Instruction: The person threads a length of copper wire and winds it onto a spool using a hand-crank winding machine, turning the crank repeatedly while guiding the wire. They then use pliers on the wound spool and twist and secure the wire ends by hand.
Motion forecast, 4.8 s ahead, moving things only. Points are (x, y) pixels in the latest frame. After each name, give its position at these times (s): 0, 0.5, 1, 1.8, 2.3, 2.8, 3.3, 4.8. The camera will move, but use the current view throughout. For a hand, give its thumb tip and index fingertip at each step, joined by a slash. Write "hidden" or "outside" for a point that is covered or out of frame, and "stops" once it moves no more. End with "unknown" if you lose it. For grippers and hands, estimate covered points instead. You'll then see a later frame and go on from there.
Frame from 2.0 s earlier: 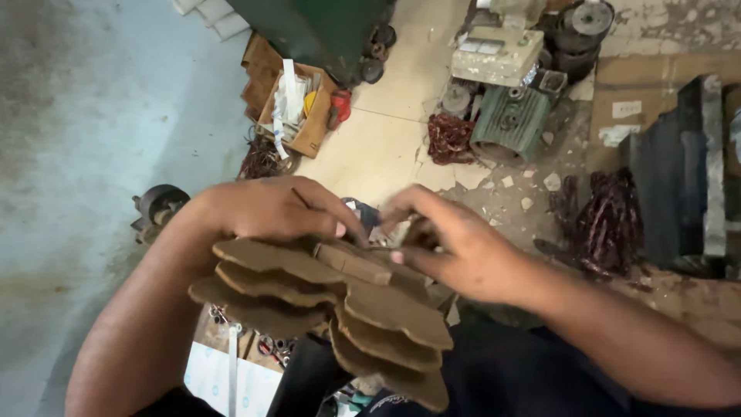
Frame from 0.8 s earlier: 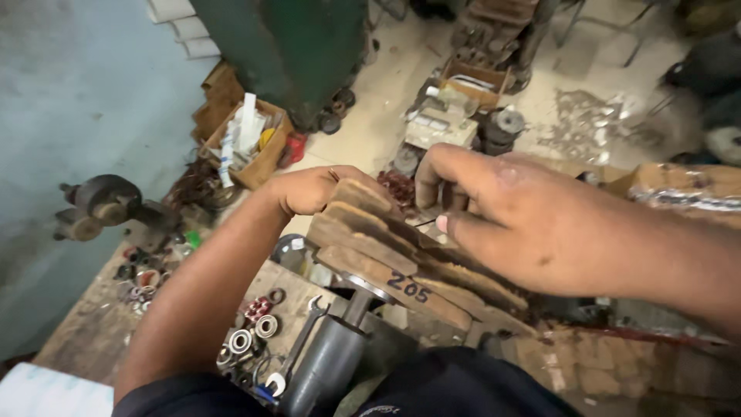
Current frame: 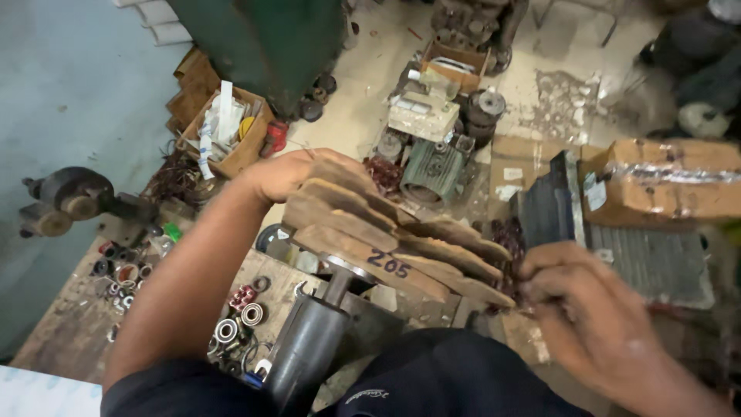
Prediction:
stepped wooden winding spool: (394, 243) (335, 293) (300, 306) (285, 253) (329, 221) stops
length of copper wire: (369, 238) (353, 254) (301, 262) (398, 276) (412, 255) (406, 245) stops
left hand: (339, 202)/(363, 201) (323, 201)/(330, 218) (313, 206)/(328, 226) (174, 205)/(171, 177) outside outside outside outside
right hand: (537, 301)/(543, 283) (409, 306)/(411, 279) (405, 310)/(393, 290) (423, 286)/(410, 272) (414, 253)/(403, 245) stops

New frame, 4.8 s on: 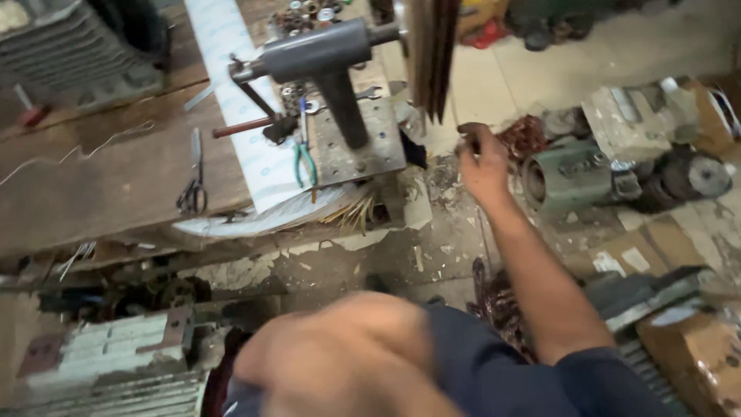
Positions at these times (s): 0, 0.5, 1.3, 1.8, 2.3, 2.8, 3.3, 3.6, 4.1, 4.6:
stepped wooden winding spool: (428, 49) (428, 49) (438, 30) (437, 32) (440, 21) stops
length of copper wire: (459, 127) (465, 127) (453, 158) (449, 180) (451, 179) (455, 184) (458, 189) (461, 193) (467, 222) (466, 212)
black cloth piece: (279, 129) (279, 129) (279, 129) (279, 129) (279, 129) (275, 134) (400, 198) (512, 186) (449, 158) (446, 150)
left hand: outside/(426, 390) outside (460, 99)/(464, 86) (454, 105)/(462, 94) (457, 160)/(466, 153) (483, 162)/(492, 156) (471, 166)/(480, 160) (463, 170)/(471, 169) (456, 186)/(463, 175) (459, 179)/(466, 180)
right hand: (465, 141)/(464, 129) (471, 137)/(468, 129) (454, 178)/(457, 177) (452, 257)/(454, 253) (462, 222)/(464, 202) (290, 136)/(276, 129) (441, 194)/(413, 181) (543, 186)/(524, 171) (466, 166)/(460, 143) (457, 137)/(454, 130)

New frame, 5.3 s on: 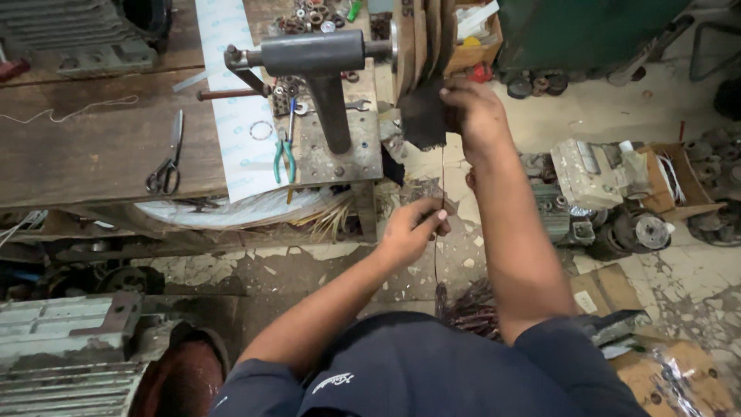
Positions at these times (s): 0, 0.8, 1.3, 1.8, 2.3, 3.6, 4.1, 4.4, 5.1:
stepped wooden winding spool: (424, 46) (447, 53) (432, 46) (424, 59) (422, 61) (424, 39) (421, 47) (430, 50) (424, 75)
metal crank handle: (237, 94) (239, 92) (242, 120) (167, 125) outside (242, 118) outside (230, 94) (224, 46)
length of copper wire: (442, 191) (432, 199) (433, 160) (433, 204) (428, 205) (428, 193) (429, 196) (426, 191) (426, 205)
black cloth piece: (424, 116) (430, 145) (420, 190) (423, 244) (420, 245) (418, 240) (420, 240) (416, 239) (416, 246)
left hand: (443, 214)/(450, 213) (270, 109)/(252, 85) (267, 118)/(257, 120) (186, 120)/(178, 122) outside (262, 135)/(244, 110) outside (266, 121)/(240, 77) (242, 32)/(234, 16)
right hand: (450, 94)/(444, 85) (448, 130)/(450, 136) (431, 177)/(433, 175) (434, 231)/(434, 226) (428, 233)/(428, 230) (428, 230)/(429, 226) (429, 229)/(430, 226) (427, 229)/(427, 225) (425, 236)/(427, 230)

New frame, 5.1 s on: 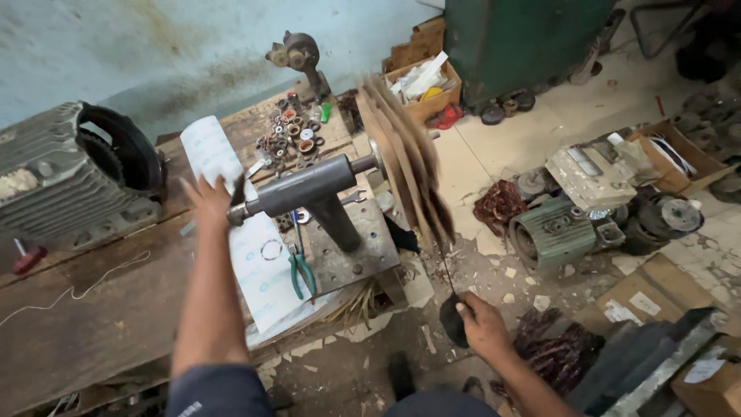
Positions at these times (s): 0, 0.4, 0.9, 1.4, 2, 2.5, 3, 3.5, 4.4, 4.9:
stepped wooden winding spool: (405, 156) (409, 162) (396, 134) (399, 140) (403, 128) (398, 136) (403, 130) (412, 150) (397, 127) (406, 145)
metal crank handle: (220, 192) (162, 276) (249, 248) (177, 147) (135, 206) (250, 266) (183, 146) (168, 265) (140, 167) (236, 300)
length of copper wire: (448, 272) (450, 274) (446, 261) (448, 262) (446, 244) (447, 257) (448, 251) (451, 251) (449, 243) (452, 265)
black cloth piece: (454, 320) (455, 319) (454, 318) (454, 307) (450, 298) (451, 301) (449, 295) (454, 300) stops
left hand: (233, 173)/(222, 162) (170, 267)/(167, 284) (273, 262)/(253, 244) (201, 161)/(166, 132) (148, 204)/(132, 207) (271, 272)/(252, 262) (215, 165)/(175, 124) (183, 262)/(168, 258) (154, 160)/(139, 164) (256, 304)/(238, 297)
right hand: (459, 305)/(459, 297) (462, 304)/(462, 293) (460, 303)/(459, 297) (459, 292)/(459, 287) (458, 283)/(458, 279) (457, 285)/(458, 280) (457, 279)/(458, 274) (462, 284)/(461, 277) (462, 285)/(461, 281) (461, 288)/(460, 286)

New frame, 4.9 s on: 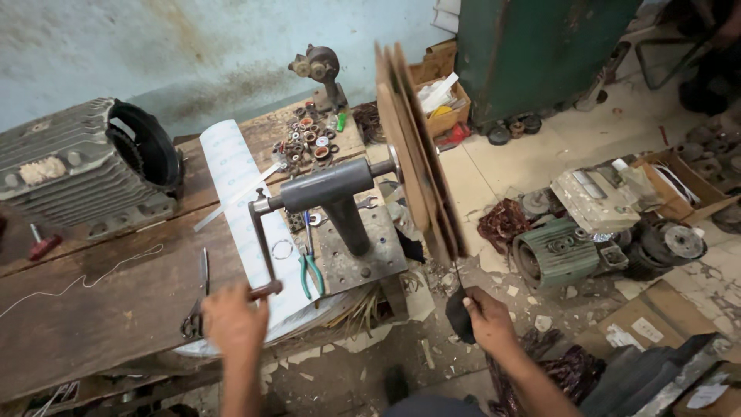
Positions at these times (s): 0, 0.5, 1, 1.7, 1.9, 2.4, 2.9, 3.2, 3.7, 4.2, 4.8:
stepped wooden winding spool: (419, 156) (423, 160) (415, 134) (420, 132) (417, 147) (428, 159) (416, 138) (428, 141) (416, 152) (420, 154) (423, 131)
metal crank handle: (245, 298) (242, 202) (165, 171) (160, 188) (211, 147) (180, 245) (263, 248) (172, 227) (262, 272) (220, 156) (163, 173)
length of copper wire: (459, 276) (458, 263) (457, 249) (459, 251) (458, 272) (461, 265) (457, 260) (460, 257) (460, 274) (460, 274) (461, 259)
left hand: (265, 303)/(248, 295) (275, 220)/(248, 180) (185, 169)/(168, 169) (181, 187)/(160, 185) (240, 182)/(211, 136) (197, 248)/(193, 240) (289, 274)/(266, 242) (183, 216)/(172, 231) (281, 280)/(267, 266) (229, 167)/(223, 141) (177, 171)/(166, 174)

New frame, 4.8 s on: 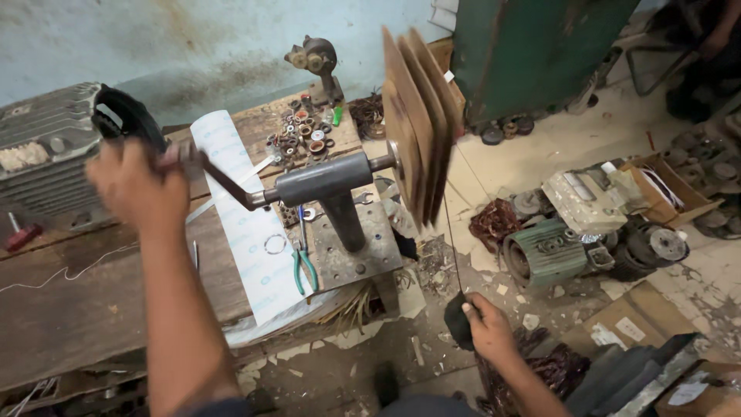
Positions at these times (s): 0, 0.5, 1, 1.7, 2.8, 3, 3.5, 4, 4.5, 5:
stepped wooden winding spool: (421, 127) (414, 149) (419, 151) (416, 141) (420, 152) (423, 129) (418, 151) (425, 162) (415, 133) (419, 153)
metal crank handle: (153, 162) (250, 278) (215, 152) (194, 131) (239, 291) (158, 182) (245, 288) (243, 197) (153, 157) (234, 290)
length of copper wire: (455, 257) (453, 278) (453, 271) (453, 269) (455, 275) (454, 252) (451, 280) (451, 271) stops
black cloth piece: (459, 321) (454, 322) (455, 315) (457, 317) (457, 319) (457, 317) (454, 324) (452, 322) (452, 312) (449, 300)
left hand: (168, 161)/(156, 164) (267, 285)/(249, 274) (221, 140)/(208, 126) (193, 134)/(170, 108) (251, 295)/(242, 287) (174, 166)/(162, 183) (260, 290)/(248, 281) (270, 205)/(247, 178) (173, 152)/(152, 160) (248, 291)/(235, 288)
right hand: (466, 306)/(465, 302) (461, 304)/(460, 299) (460, 299)/(460, 295) (463, 301)/(462, 297) (461, 303)/(461, 299) (464, 301)/(464, 296) (458, 310)/(458, 307) (458, 308)/(457, 303) (458, 295)/(458, 293) (454, 283)/(455, 281)

